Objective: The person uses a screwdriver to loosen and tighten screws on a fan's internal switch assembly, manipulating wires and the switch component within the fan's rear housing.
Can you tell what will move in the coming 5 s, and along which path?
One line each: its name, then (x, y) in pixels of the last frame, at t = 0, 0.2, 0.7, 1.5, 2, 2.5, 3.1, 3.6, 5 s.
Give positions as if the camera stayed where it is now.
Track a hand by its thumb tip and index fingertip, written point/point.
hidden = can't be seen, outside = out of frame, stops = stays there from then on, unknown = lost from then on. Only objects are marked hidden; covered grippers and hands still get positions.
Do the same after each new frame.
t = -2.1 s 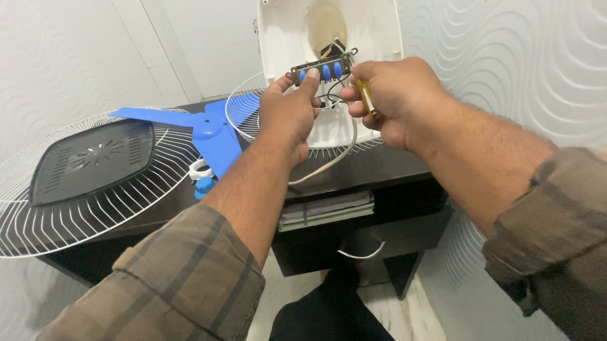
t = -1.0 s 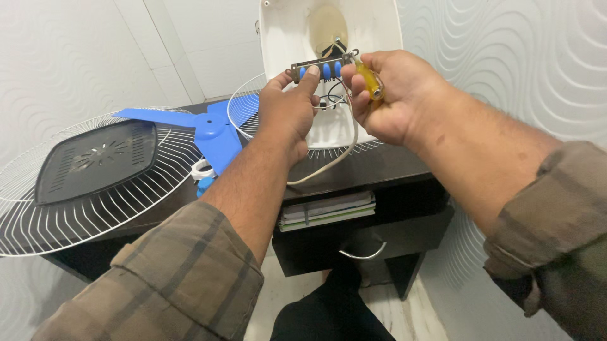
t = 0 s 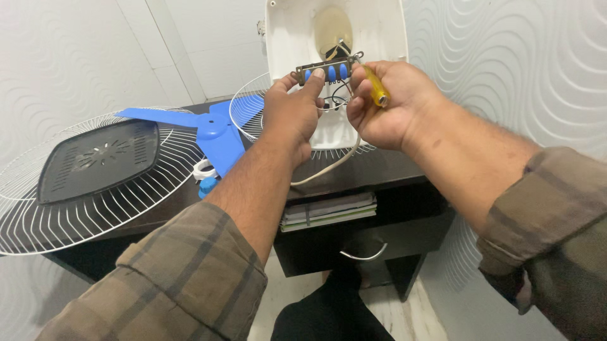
yellow-handled screwdriver: (373, 81) (373, 84) (371, 124) (411, 67) (426, 75) (417, 82) (413, 86) (412, 89) (365, 107)
left hand: (323, 74)/(311, 77) (321, 76)/(311, 78) (322, 79)/(303, 83) (317, 72)/(316, 68) (319, 82)/(291, 80) (320, 82)/(291, 76) (324, 94)/(298, 88) (325, 87)/(308, 83) (315, 84)/(306, 79)
right hand: (366, 66)/(360, 66) (369, 66)/(360, 69) (368, 95)/(357, 112) (399, 60)/(392, 86) (394, 88)/(419, 72) (391, 92)/(401, 88) (389, 96)/(395, 89) (389, 97)/(396, 90) (357, 81)/(350, 90)

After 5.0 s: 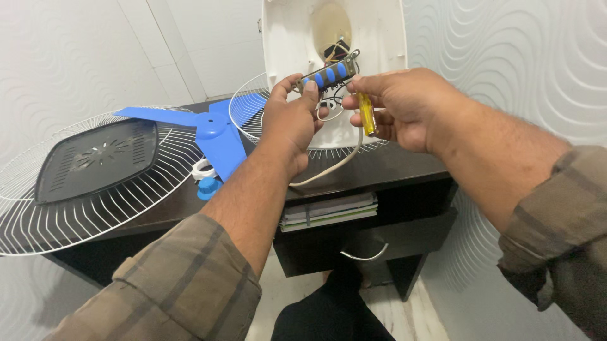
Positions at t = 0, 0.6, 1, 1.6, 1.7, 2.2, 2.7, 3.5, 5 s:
yellow-handled screwdriver: (365, 107) (364, 101) (370, 87) (377, 86) (374, 86) (364, 86) (364, 89) (360, 94) (375, 85)
right hand: (357, 80)/(349, 89) (357, 73)/(350, 84) (368, 55)/(352, 77) (359, 60)/(358, 75) (356, 60)/(355, 74) (373, 70)/(358, 78) (353, 67)/(358, 77) (346, 66)/(341, 81) (369, 57)/(356, 79)

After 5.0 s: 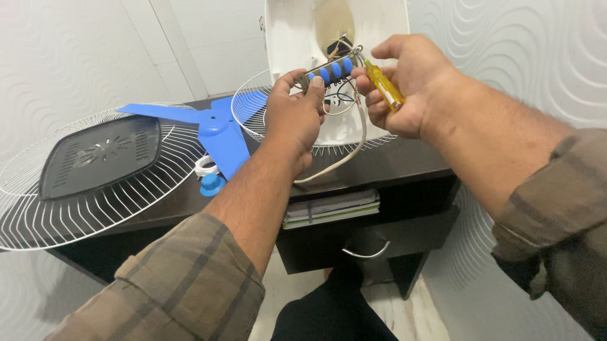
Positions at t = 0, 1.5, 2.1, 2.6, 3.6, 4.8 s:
black switch assembly with blue buttons: (331, 72) (334, 79) (315, 82) (309, 105) (314, 111) (302, 114)
yellow-handled screwdriver: (379, 81) (363, 115) (373, 114) (355, 139) (354, 135) (420, 161)
left hand: (320, 81)/(307, 74) (325, 89)/(312, 81) (302, 96)/(292, 91) (300, 124)/(288, 116) (303, 129)/(294, 120) (291, 135)/(284, 126)
right hand: (374, 52)/(360, 74) (362, 91)/(354, 99) (378, 91)/(367, 97) (348, 148)/(351, 128) (347, 137)/(354, 134) (407, 122)/(405, 129)

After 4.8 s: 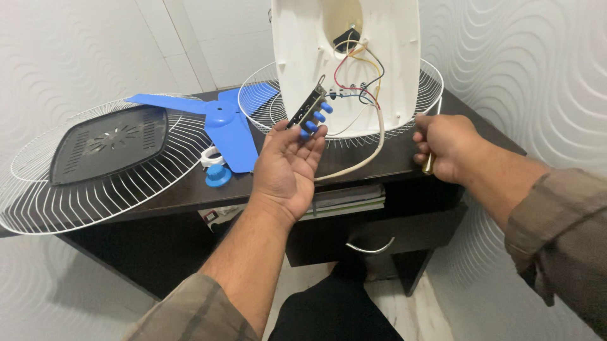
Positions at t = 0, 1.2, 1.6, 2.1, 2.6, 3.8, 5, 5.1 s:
black switch assembly with blue buttons: (309, 108) (292, 101) (298, 93) (306, 95) (330, 92) (331, 89) (349, 77) (359, 73)
yellow-handled screwdriver: (430, 159) (445, 111) (389, 113) (421, 81) (418, 97) (419, 91) (464, 28) (465, 20)
white cord with colored wire bundle: (380, 117) (380, 117) (378, 124) (411, 112) (411, 126) (411, 120) (491, 64) (496, 42)
left hand: (297, 130)/(290, 120) (277, 114)/(289, 115) (286, 111)/(288, 101) (302, 110)/(291, 100) (329, 103)/(322, 85) (321, 96)/(310, 79) (336, 83)/(329, 68) (342, 81)/(337, 66)
right hand: (418, 118)/(416, 126) (409, 99)/(412, 105) (360, 118)/(369, 124) (390, 81)/(391, 99) (385, 98)/(395, 107) (392, 86)/(393, 95) (423, 14)/(416, 25) outside/(430, 5)

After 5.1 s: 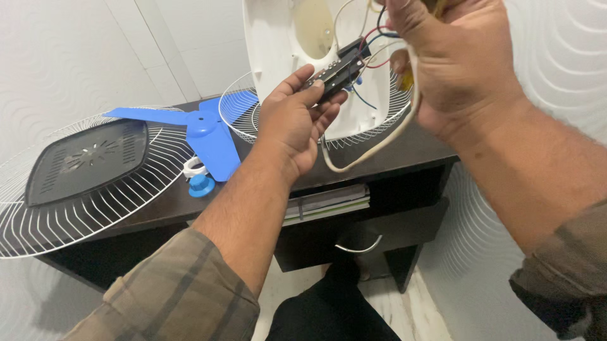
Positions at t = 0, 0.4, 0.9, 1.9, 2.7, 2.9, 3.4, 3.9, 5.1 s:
black switch assembly with blue buttons: (335, 77) (353, 72) (331, 105) (327, 104) (327, 102) (327, 99) (326, 96) (322, 94) (327, 93)
yellow-handled screwdriver: (425, 24) (437, 61) (445, 87) (434, 100) (387, 98) (384, 92) (376, 93) (367, 96) (377, 104)
white cord with colored wire bundle: (413, 59) (458, 63) (412, 114) (388, 144) (376, 170) stops
left hand: (318, 86)/(314, 71) (338, 78)/(332, 62) (321, 115)/(311, 82) (319, 117)/(304, 82) (320, 115)/(293, 79) (318, 112)/(291, 77) (306, 107)/(294, 94) (313, 101)/(294, 98) (318, 100)/(311, 86)
right hand: outside/(391, 11) outside (420, 69)/(419, 75) (414, 88)/(415, 97) (357, 103)/(362, 104) (353, 97)/(362, 98) (349, 96)/(361, 102) (345, 97)/(355, 101) (350, 113)/(360, 117)

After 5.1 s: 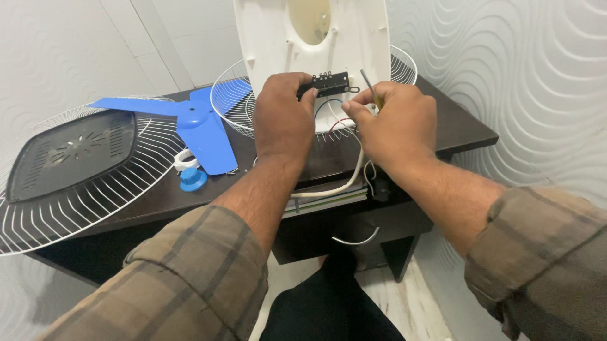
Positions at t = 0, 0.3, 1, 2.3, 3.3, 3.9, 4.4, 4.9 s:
yellow-handled screwdriver: (376, 97) (382, 95) (384, 99) (364, 92) (355, 92) (352, 88) (345, 94) (327, 87)
left hand: (314, 92)/(306, 78) (310, 106)/(306, 82) (314, 103)/(305, 76) (309, 102)/(290, 75) (324, 118)/(318, 101) (323, 114)/(321, 108) (316, 106)/(313, 107) (316, 108)/(314, 108)
right hand: (347, 106)/(357, 110) (344, 101)/(352, 107) (353, 106)/(358, 110) (329, 104)/(330, 98) (324, 105)/(327, 104) (332, 110)/(324, 106) (334, 112)/(333, 107) (328, 98)/(322, 71)

